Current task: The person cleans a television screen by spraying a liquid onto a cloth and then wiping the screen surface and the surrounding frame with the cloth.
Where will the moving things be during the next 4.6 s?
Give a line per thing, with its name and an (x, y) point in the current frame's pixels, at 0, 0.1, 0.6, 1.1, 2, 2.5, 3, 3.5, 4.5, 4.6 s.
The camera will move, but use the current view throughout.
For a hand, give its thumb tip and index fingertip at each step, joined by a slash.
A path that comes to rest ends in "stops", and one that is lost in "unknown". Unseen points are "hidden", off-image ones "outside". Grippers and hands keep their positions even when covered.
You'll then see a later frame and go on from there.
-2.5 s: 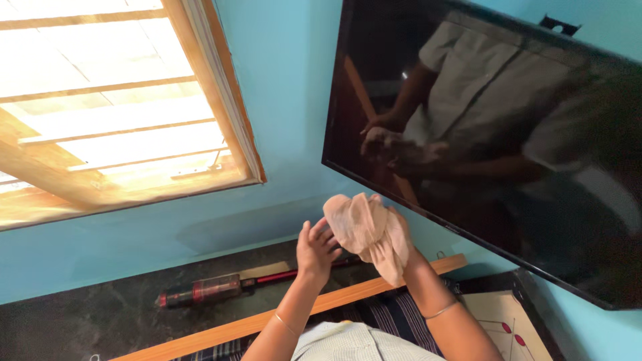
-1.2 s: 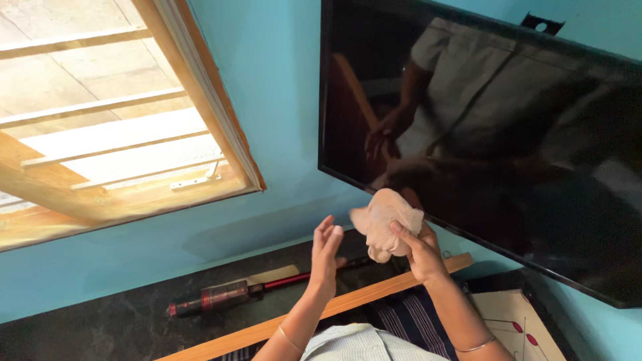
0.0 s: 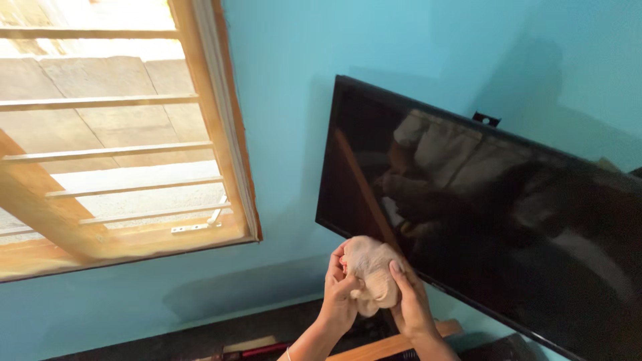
beige cleaning cloth: (371, 271) (369, 247) (373, 156) (353, 88) (342, 208) (367, 127) (346, 229) (436, 136) (437, 211) (488, 170)
left hand: (358, 279)/(353, 241) (357, 261)/(351, 226) (352, 172)/(351, 146) (306, 216)/(322, 214) (300, 222)/(328, 214) (304, 222)/(328, 214) (303, 222)/(331, 217) (322, 233)/(354, 233) (336, 242)/(368, 243) (341, 243)/(372, 245)
right hand: (395, 262)/(384, 250) (394, 247)/(397, 230) (356, 184)/(349, 164) (344, 106)/(339, 81) (340, 223)/(333, 213) (354, 154)/(352, 131) (346, 245)/(337, 232) (415, 169)/(422, 140) (429, 232)/(430, 212) (459, 202)/(471, 174)

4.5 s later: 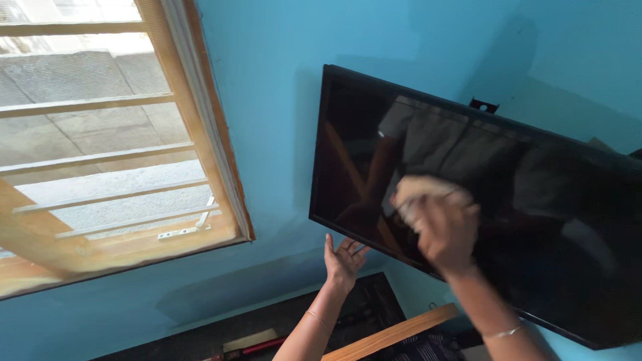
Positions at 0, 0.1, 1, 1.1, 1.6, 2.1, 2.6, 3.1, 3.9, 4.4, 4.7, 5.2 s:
beige cleaning cloth: (429, 198) (480, 153) (411, 254) (432, 246) (500, 160) (412, 257) (518, 202) (451, 228) (592, 203) (455, 264) (459, 293) (634, 203)
left hand: (328, 235)/(360, 233) (334, 236)/(365, 235) (347, 238)/(377, 236) (349, 240)/(377, 237) (384, 265)/(404, 262) (379, 262)/(400, 264) (393, 272)/(411, 270) (400, 275)/(413, 277) (398, 277)/(414, 278) (397, 278)/(413, 283) (397, 278)/(409, 284) (407, 280)/(420, 285)
right hand: (423, 219)/(422, 199) (452, 187)/(463, 157) (412, 269)/(404, 255) (433, 262)/(430, 247) (477, 192)/(486, 163) (410, 273)/(403, 258) (503, 222)/(505, 204) (443, 244)/(441, 230) (558, 225)/(574, 200) (449, 276)/(445, 264) (461, 306)/(458, 295) (587, 226)/(620, 201)

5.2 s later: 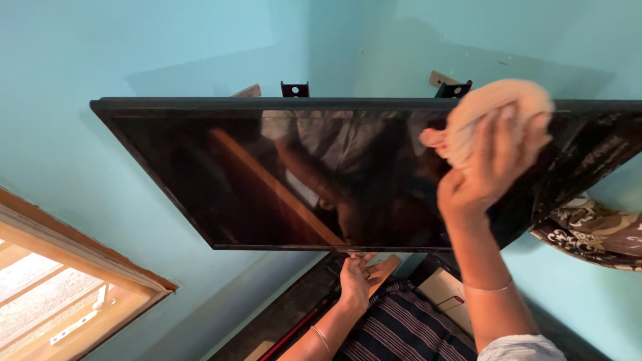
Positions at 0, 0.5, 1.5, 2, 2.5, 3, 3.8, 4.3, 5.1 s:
beige cleaning cloth: (494, 118) (385, 248) (420, 218) (546, 188) (438, 232) (457, 198) (498, 237) (374, 247) (449, 120)
right hand: (461, 159)/(483, 119) (387, 260)/(382, 251) (411, 237)/(414, 223) (505, 210)/(548, 187) (421, 243)/(438, 228) (429, 214)/(457, 196) (478, 239)/(514, 235) (369, 262)/(372, 249) (406, 149)/(437, 117)

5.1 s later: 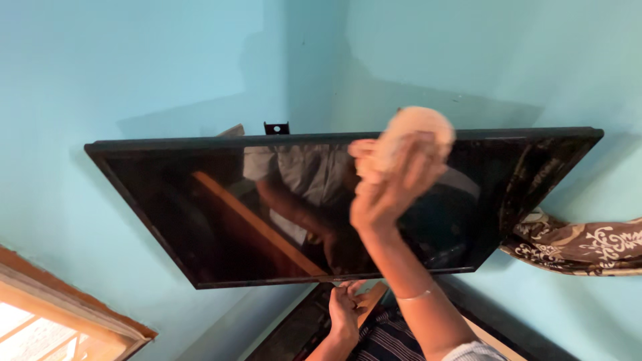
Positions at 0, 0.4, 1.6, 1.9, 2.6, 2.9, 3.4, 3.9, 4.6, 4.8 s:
beige cleaning cloth: (409, 140) (233, 154) (175, 248) (191, 260) (256, 266) (327, 262) (409, 263) (477, 284) (387, 269) (352, 268)
left hand: (340, 287)/(354, 285) (336, 282)/(356, 279) (356, 264)/(374, 266) (351, 270)/(370, 271) (330, 292)/(350, 291) (337, 305)/(349, 298) (338, 302)/(351, 297) (321, 290)/(318, 274) (304, 276)/(310, 265) (299, 277)/(313, 265)
right hand: (375, 167)/(400, 137) (224, 188)/(219, 154) (187, 264)/(159, 252) (206, 276)/(180, 267) (260, 281)/(249, 270) (327, 282)/(319, 269) (409, 278)/(407, 266) (485, 286)/(496, 270) (378, 282)/(388, 260) (344, 286)/(349, 264)

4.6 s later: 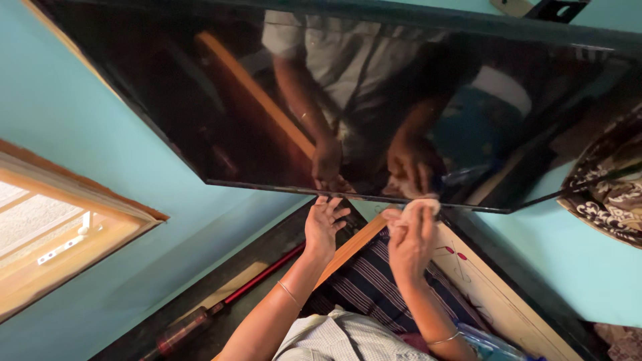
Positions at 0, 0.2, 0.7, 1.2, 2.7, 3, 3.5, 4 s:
beige cleaning cloth: (413, 213) (376, 206) (313, 194) (251, 186) (408, 201) (417, 256) (391, 258) (373, 252)
left hand: (322, 205)/(328, 193) (316, 205)/(331, 194) (289, 196)/(319, 191) (221, 212)/(241, 189) (265, 211)/(287, 196) (307, 221)/(329, 212) (350, 238)/(359, 228) (368, 252)/(366, 234)
right hand: (401, 223)/(417, 204) (363, 222)/(373, 201) (308, 216)/(303, 193) (244, 204)/(238, 187) (397, 213)/(393, 203) (420, 232)/(415, 220) (404, 238)/(386, 226) (369, 263)/(381, 228)

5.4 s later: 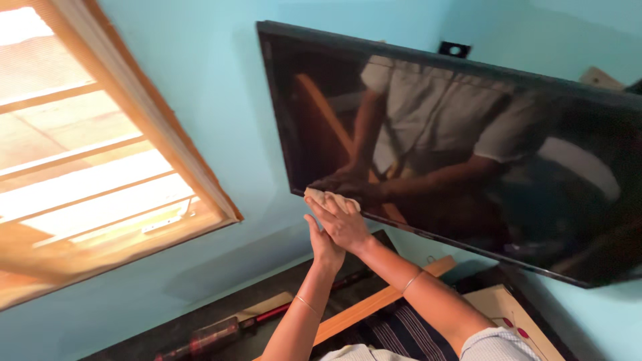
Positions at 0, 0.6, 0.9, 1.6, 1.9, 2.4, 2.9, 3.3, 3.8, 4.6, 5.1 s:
beige cleaning cloth: (329, 200) (295, 177) (296, 63) (307, 168) (316, 203) (354, 115) (345, 123) (350, 216) (401, 143) (363, 216) (447, 175)
left hand: (305, 217)/(334, 205) (273, 211)/(301, 195) (271, 213)/(299, 196) (275, 214)/(299, 200) (276, 215)/(301, 200) (288, 214)/(317, 201) (313, 217)/(345, 207) (312, 220)/(347, 211) (313, 221)/(341, 213) (315, 221)/(342, 212) (344, 222)/(375, 217)
right hand: (321, 218)/(309, 199) (287, 185)/(274, 169) (276, 80)/(261, 54) (302, 185)/(293, 167) (310, 218)/(298, 200) (340, 131)/(334, 111) (331, 144)/(325, 122) (344, 229)/(335, 213) (382, 159)/(375, 139) (356, 229)/(348, 211) (425, 177)/(424, 161)

